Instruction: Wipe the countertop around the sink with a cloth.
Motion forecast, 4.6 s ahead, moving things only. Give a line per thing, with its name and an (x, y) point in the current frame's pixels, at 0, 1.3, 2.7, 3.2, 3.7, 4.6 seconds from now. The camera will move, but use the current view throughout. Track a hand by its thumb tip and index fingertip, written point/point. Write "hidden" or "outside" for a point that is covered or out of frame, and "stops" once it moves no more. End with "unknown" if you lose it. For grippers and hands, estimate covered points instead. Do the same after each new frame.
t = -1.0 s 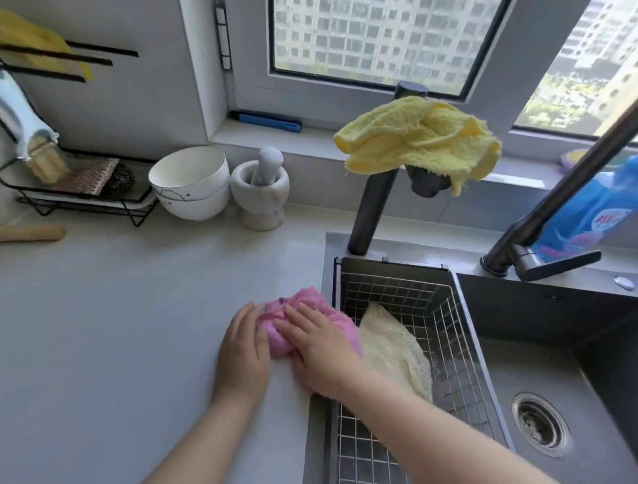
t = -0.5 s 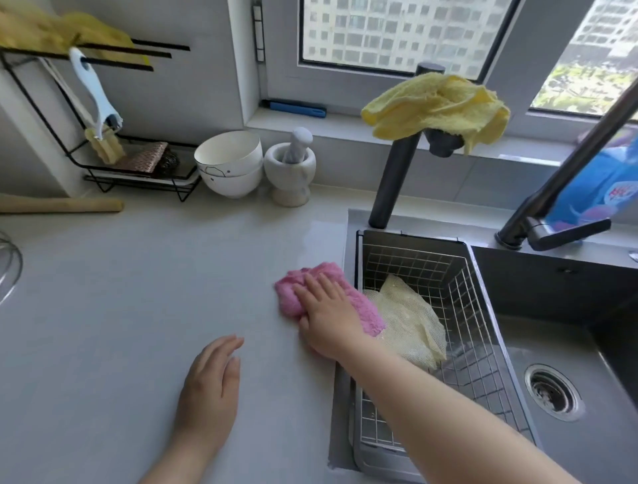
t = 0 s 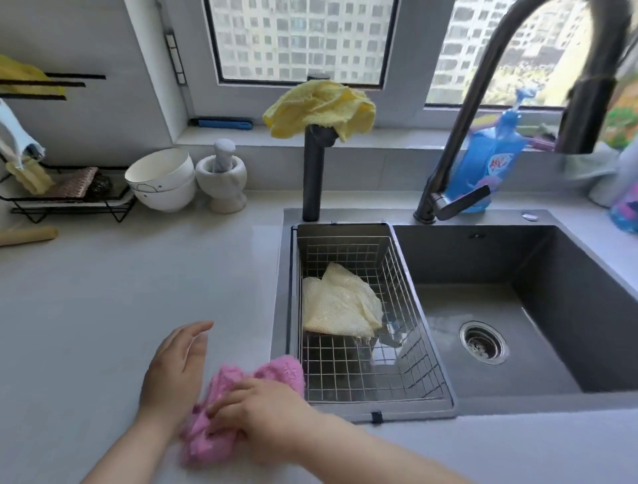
pink cloth: (244, 407) outside (582, 195) (556, 216) (494, 208) (589, 229)
blue dish soap pump bottle: (485, 165) (485, 165) (485, 165) (492, 163) (499, 137) (477, 160)
left hand: (212, 331)/(215, 323) (477, 338)/(456, 302) (504, 220)/(490, 223) (517, 129)/(502, 121) (510, 98)/(510, 92) (486, 122)/(475, 114)
right hand: (247, 425)/(226, 419) outside/(620, 369) (583, 196)/(586, 189) (536, 218)/(536, 203) (486, 212)/(477, 200) (584, 237)/(571, 217)

